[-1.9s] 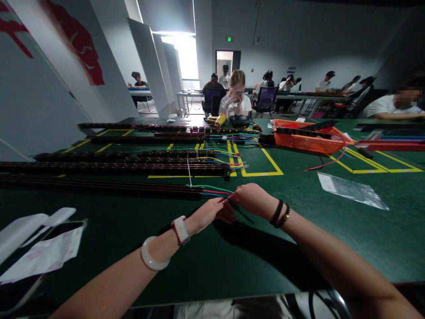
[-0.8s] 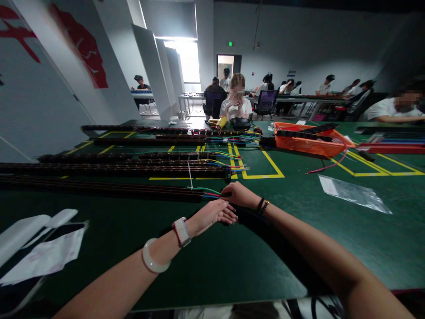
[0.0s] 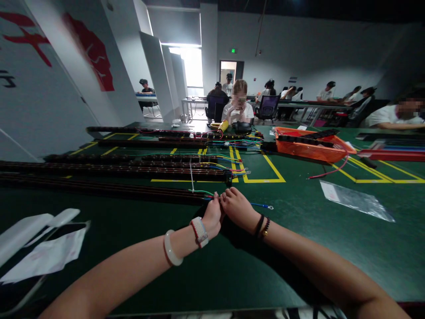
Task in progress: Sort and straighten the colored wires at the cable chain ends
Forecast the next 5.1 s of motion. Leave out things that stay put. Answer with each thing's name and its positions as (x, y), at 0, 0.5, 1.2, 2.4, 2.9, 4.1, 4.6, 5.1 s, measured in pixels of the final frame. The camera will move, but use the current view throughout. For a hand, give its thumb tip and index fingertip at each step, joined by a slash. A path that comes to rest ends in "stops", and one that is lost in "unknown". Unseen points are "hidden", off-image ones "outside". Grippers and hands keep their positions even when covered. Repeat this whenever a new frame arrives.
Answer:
left hand: (220, 192)/(223, 197) (218, 193)/(226, 200) (219, 193)/(230, 202) (221, 197)/(229, 201) (221, 199)/(229, 203) (231, 208)/(236, 222) (233, 206)/(234, 224) (231, 206)/(238, 214)
right hand: (224, 204)/(221, 202) (230, 195)/(238, 197) (233, 212)/(234, 216) (232, 201)/(235, 204) (230, 197)/(234, 200) (235, 208)/(238, 212) (220, 199)/(222, 198) (220, 202)/(223, 203)

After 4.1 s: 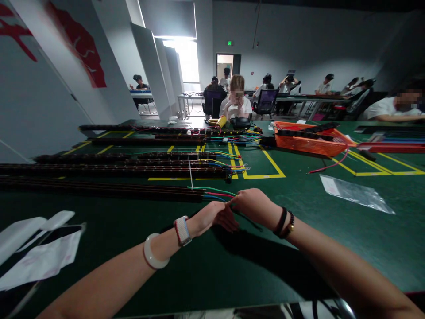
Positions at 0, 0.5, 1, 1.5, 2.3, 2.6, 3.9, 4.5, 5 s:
left hand: (231, 205)/(237, 219) (233, 203)/(235, 221) (232, 203)/(238, 211) (220, 192)/(225, 198) (221, 193)/(227, 198) (219, 190)/(228, 199) (220, 195)/(227, 198) (221, 195)/(228, 201) (229, 199)/(237, 215)
right hand: (235, 205)/(239, 208) (220, 196)/(221, 195) (220, 199)/(223, 200) (222, 199)/(224, 200) (229, 208)/(232, 207) (231, 197)/(234, 198) (229, 198)/(228, 197) (227, 216)/(230, 205) (237, 200)/(235, 203)

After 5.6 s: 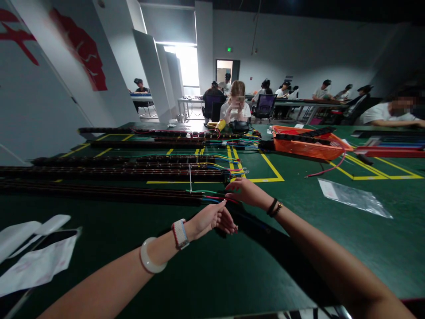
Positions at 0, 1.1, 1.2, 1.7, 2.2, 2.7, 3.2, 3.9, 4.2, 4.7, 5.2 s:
left hand: (226, 202)/(233, 222) (221, 197)/(233, 206) (219, 197)/(225, 200) (220, 198)/(223, 200) (223, 197)/(233, 203) (223, 197)/(231, 203) (220, 198)/(226, 200) (219, 196)/(227, 202) (219, 195)/(225, 203) (220, 196)/(228, 201) (220, 199)/(227, 200)
right hand: (226, 196)/(226, 191) (221, 202)/(225, 204) (222, 203)/(222, 204) (222, 214)/(217, 200) (230, 229)/(215, 223) (231, 227)/(216, 222) (230, 219)/(218, 206) (228, 214)/(229, 206) (230, 208)/(231, 206) (232, 192)/(234, 190) (227, 205)/(227, 202)

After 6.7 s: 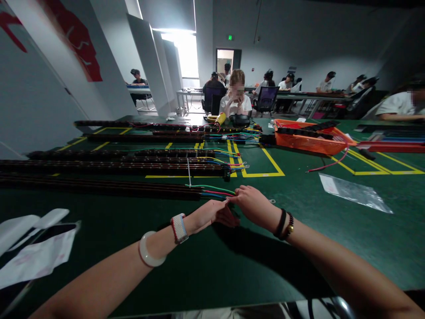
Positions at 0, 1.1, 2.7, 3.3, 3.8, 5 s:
black cable chain with red, green and blue wires: (121, 188) (112, 190) (118, 173) stops
black cable chain with yellow, blue and loose green wires: (134, 154) (134, 154) (137, 149) (135, 146) (132, 128) (103, 175)
left hand: (230, 202)/(235, 219) (129, 186)/(111, 180) (132, 170)/(117, 173) (124, 164)/(115, 159) (113, 137)/(145, 123) (79, 177)/(105, 174)
right hand: (236, 203)/(231, 204) (195, 196)/(201, 186) (220, 150)/(221, 142) (218, 121)/(218, 120) (201, 77)/(204, 80) (213, 196)/(209, 189)

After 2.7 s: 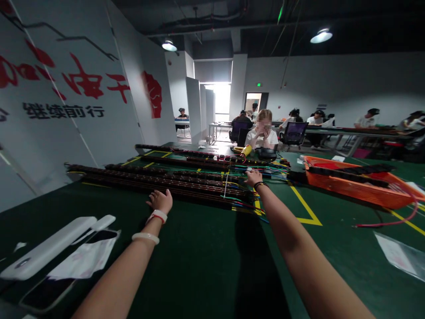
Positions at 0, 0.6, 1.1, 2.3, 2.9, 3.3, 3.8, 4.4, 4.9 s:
black cable chain with yellow, blue and loose green wires: (174, 172) (175, 170) (176, 157) (149, 193) (144, 214) (140, 214) (148, 214) (148, 215) (151, 216)
left hand: (167, 190)/(155, 191) (164, 185)/(158, 179) (163, 163)/(187, 154) (138, 195)/(154, 194) (192, 258)/(209, 254) (295, 299)/outside (273, 267)/(285, 280) (251, 240)/(257, 243) (251, 240)/(259, 244)
right hand: (245, 181)/(246, 174) (246, 156)/(246, 155) (238, 127)/(240, 127) (237, 234)/(233, 224) (249, 240)/(246, 233) (249, 247)/(252, 249) (251, 253)/(256, 253) (253, 250)/(251, 250) (262, 244)/(267, 243)

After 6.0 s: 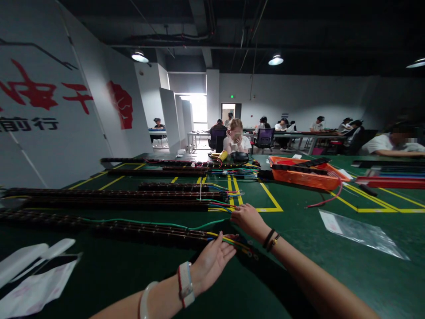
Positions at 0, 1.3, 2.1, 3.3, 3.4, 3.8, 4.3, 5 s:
black cable chain with yellow, blue and loose green wires: (110, 228) (114, 228) (117, 226) (117, 224) (117, 224) (120, 224) stops
left hand: (226, 232)/(234, 235) (226, 235)/(231, 236) (228, 235)/(233, 239) (229, 237)/(238, 247) (228, 237)/(239, 248) (230, 237)/(238, 245) (233, 237)/(242, 250) (243, 251)/(245, 278)
right hand: (232, 219)/(234, 220) (235, 232)/(236, 234) (232, 229)/(233, 231) (237, 234)/(241, 237) (237, 235)/(242, 239) (239, 263)/(233, 246) (237, 248)/(233, 250) (237, 250)/(230, 247)

